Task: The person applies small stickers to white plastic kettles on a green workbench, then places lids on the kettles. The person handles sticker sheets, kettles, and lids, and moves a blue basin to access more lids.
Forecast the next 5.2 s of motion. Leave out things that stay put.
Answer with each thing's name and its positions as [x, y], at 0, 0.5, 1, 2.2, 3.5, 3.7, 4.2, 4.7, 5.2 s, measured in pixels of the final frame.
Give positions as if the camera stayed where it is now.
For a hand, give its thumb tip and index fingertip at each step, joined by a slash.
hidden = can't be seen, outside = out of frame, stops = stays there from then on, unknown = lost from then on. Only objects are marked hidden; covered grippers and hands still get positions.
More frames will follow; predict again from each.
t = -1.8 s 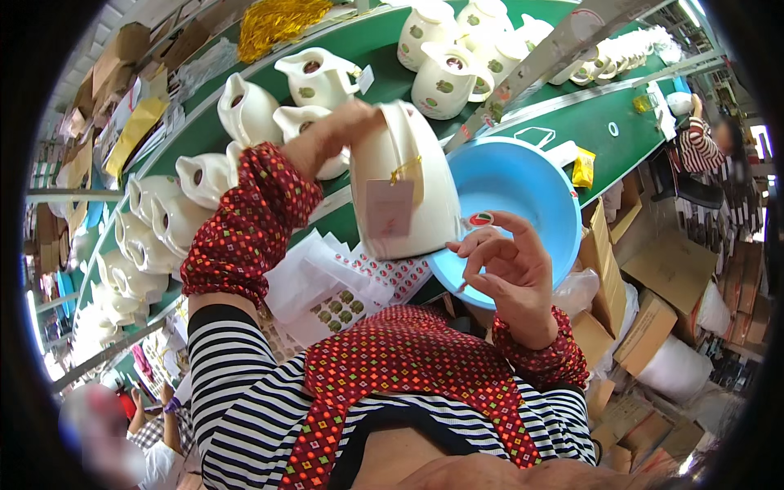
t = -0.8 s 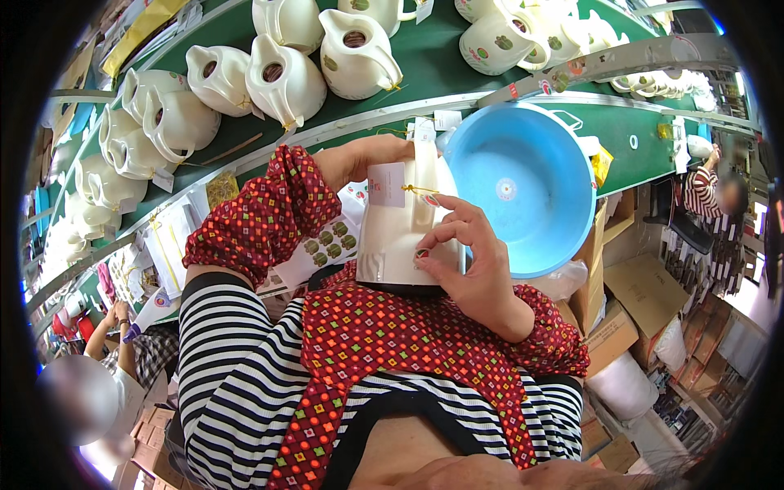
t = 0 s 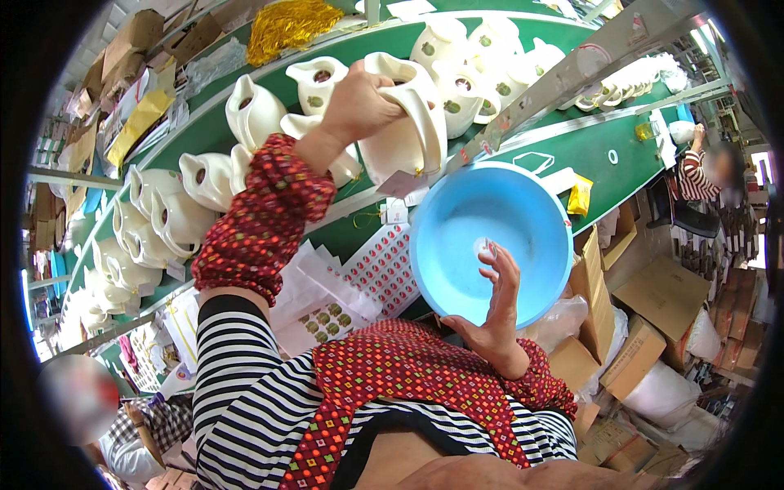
white plastic kettle: [318, 83] [318, 83] [322, 82] [367, 294] [375, 68] [381, 65] stops
strip of red oval stickers: [341, 287] [341, 287] [341, 287] [341, 287] [341, 287] [341, 287] [343, 280] [335, 311] [330, 333]
left hand: [421, 107]/[398, 95] [375, 114]/[373, 71] [303, 68]/[287, 48] [364, 228]/[381, 228] [380, 69]/[370, 40] [382, 109]/[380, 88] [336, 263]/[332, 267] [303, 313]/[242, 283] [302, 331]/[300, 327]
right hand: [437, 319]/[494, 251] [459, 282]/[470, 252] [462, 277]/[467, 268] [384, 340]/[389, 318] [463, 266]/[474, 244] [458, 268]/[463, 249] [358, 285]/[365, 264] [333, 311]/[337, 305] [328, 333]/[310, 324]

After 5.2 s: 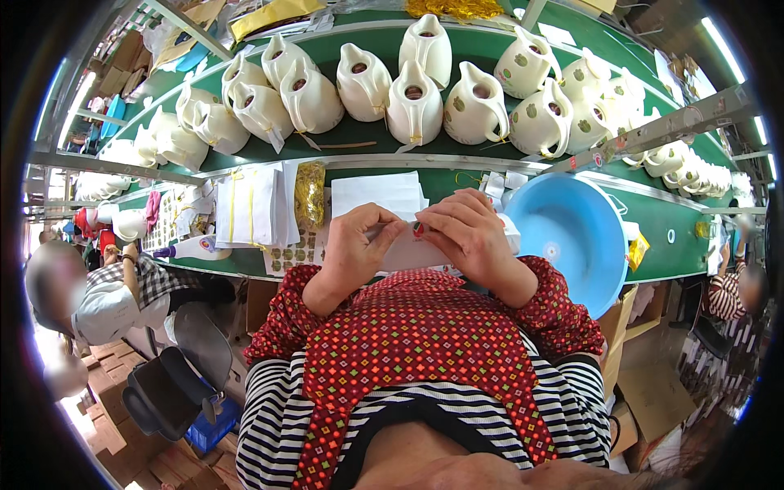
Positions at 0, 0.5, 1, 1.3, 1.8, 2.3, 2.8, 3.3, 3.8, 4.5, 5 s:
white plastic kettle: [475, 108] [475, 108] [475, 108] [475, 108] [475, 108] [475, 108] [475, 108] [475, 108] [486, 112] [453, 228] [445, 230]
strip of red oval stickers: [419, 245] [427, 235] [413, 238] [408, 237] [409, 233] [420, 224] [429, 201] [411, 211] stops
left hand: [399, 227]/[397, 223] [395, 219]/[391, 219] [381, 220]/[379, 226] [373, 219]/[371, 225] [371, 213]/[367, 218] [378, 208]/[376, 212] [384, 194]/[381, 197] [400, 196]/[400, 173] [495, 111]/[499, 79] [458, 170]/[474, 179] [442, 167]/[458, 178]
right hand: [427, 237]/[421, 217] [425, 231]/[420, 207] [417, 222]/[414, 192] [419, 230]/[409, 216] [432, 219]/[422, 182] [401, 219]/[397, 174] [403, 199]/[420, 154] [501, 215]/[541, 174] [559, 232]/[598, 202] [490, 249]/[514, 207] [465, 258]/[494, 213]

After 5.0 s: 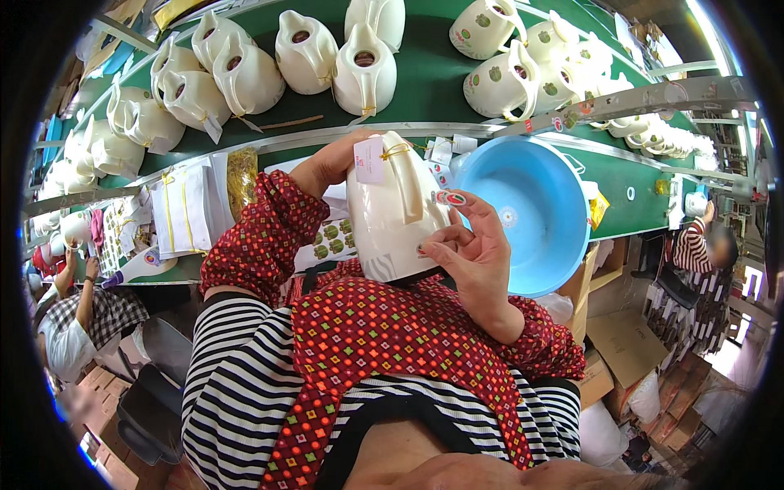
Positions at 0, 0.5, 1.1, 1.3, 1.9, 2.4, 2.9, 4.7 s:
white plastic kettle: [397, 208] [397, 207] [420, 165] [463, 79] [458, 22] stops
white plastic kettle: [375, 18] [375, 18] [375, 18] [375, 18] [375, 18] [377, 7] [407, 136] [462, 81]
left hand: [389, 141]/[408, 150] [387, 141]/[406, 149] [419, 121]/[430, 92] [476, 75]/[488, 30] [411, 4]/outside [373, 10]/outside [401, 56]/[405, 76] [479, 92]/[462, 72]
right hand: [425, 248]/[453, 193] [420, 250]/[451, 190] [445, 255]/[518, 180] [479, 235]/[540, 188] [493, 205]/[535, 169] [494, 205]/[526, 172] [492, 216]/[512, 152] [503, 234]/[511, 228]

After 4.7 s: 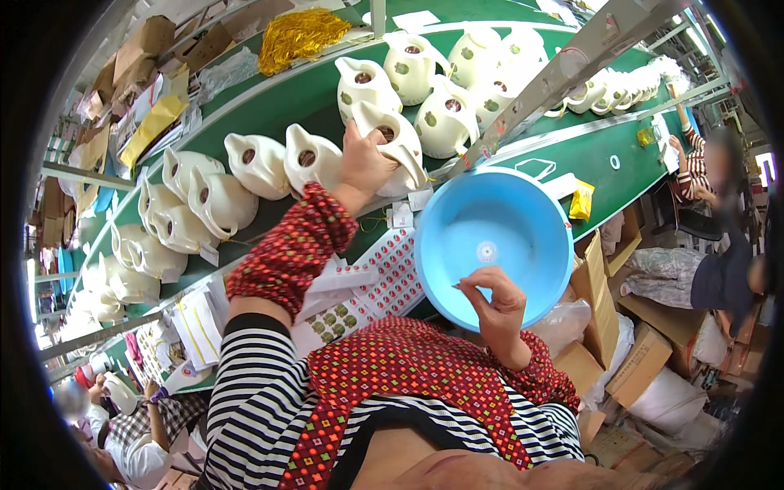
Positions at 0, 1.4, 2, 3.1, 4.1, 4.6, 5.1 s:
white plastic kettle: [390, 149] [407, 140] stops
white plastic kettle: [312, 160] [343, 298] [340, 299] [324, 121] [336, 104] stops
strip of red oval stickers: [343, 278] [343, 278] [343, 278] [343, 278] [340, 282] [311, 325] [300, 338]
left hand: [408, 154]/[388, 140] [341, 231]/[351, 236] [338, 232]/[351, 239] [333, 114]/[320, 99] [345, 290]/[339, 286] [327, 316]/[327, 311] [328, 317]/[329, 311]
right hand: [460, 288]/[463, 282] [376, 337]/[378, 335] [354, 348]/[356, 331] [418, 294]/[438, 248] [363, 289]/[356, 271] [341, 308]/[335, 304] [338, 309]/[332, 305]

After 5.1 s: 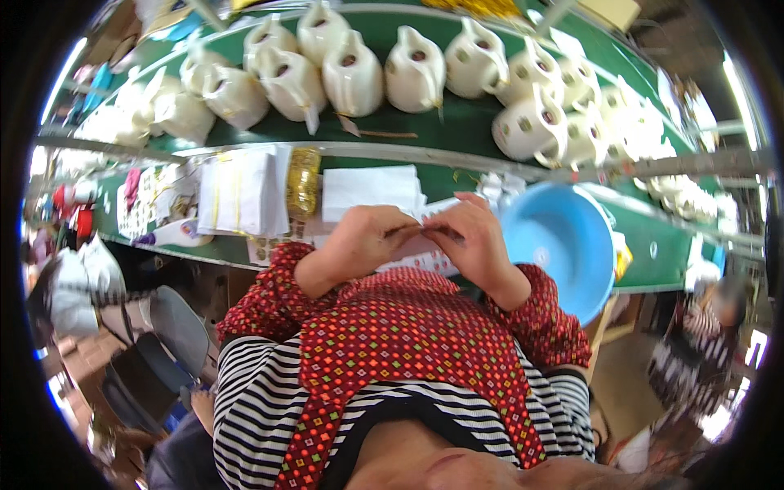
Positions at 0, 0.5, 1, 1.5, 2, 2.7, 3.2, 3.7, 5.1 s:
white plastic kettle: [414, 70] [414, 70] [414, 70] [414, 70] [414, 70] [414, 70] [434, 77] [445, 219] [444, 236]
strip of red oval stickers: [414, 240] [377, 270] [442, 239] [488, 219] [500, 227] [430, 221] [411, 198] stops
left hand: [415, 239]/[418, 234] [395, 225]/[398, 219] [414, 224]/[415, 220] [431, 222]/[434, 215] [458, 226]/[459, 223] [424, 219]/[423, 209] [435, 84]/[433, 70] [452, 172]/[452, 183] [452, 172]/[448, 193]
right hand: [434, 236]/[433, 228] [421, 217]/[411, 201] [462, 224]/[465, 182] [487, 220]/[498, 167] [485, 231]/[497, 172] [501, 220]/[529, 172] [540, 241]/[577, 202] [506, 244]/[545, 179] [447, 266]/[515, 198]

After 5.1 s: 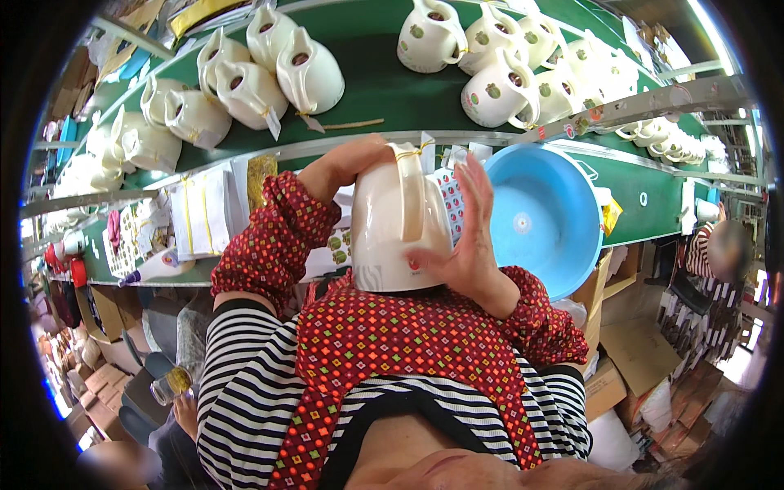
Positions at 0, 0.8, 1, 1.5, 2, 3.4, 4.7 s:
white plastic kettle: [399, 220] [441, 81] stops
white plastic kettle: [310, 73] [310, 73] [306, 74] [358, 123] [392, 217] [366, 68] [376, 36]
white plastic kettle: [252, 96] [252, 96] [252, 96] [252, 96] [252, 96] [252, 96] [331, 173]
left hand: [398, 152]/[400, 174] [424, 96]/[427, 64] [294, 76]/[294, 56] [347, 85]/[343, 97] [411, 154]/[415, 167] [372, 75]/[366, 53] [325, 122]/[329, 138]
right hand: [403, 252]/[458, 168] [486, 215]/[523, 172] [485, 215]/[517, 171] [475, 224]/[490, 175] [420, 261]/[415, 219] [412, 249]/[454, 171] [362, 279]/[358, 262]

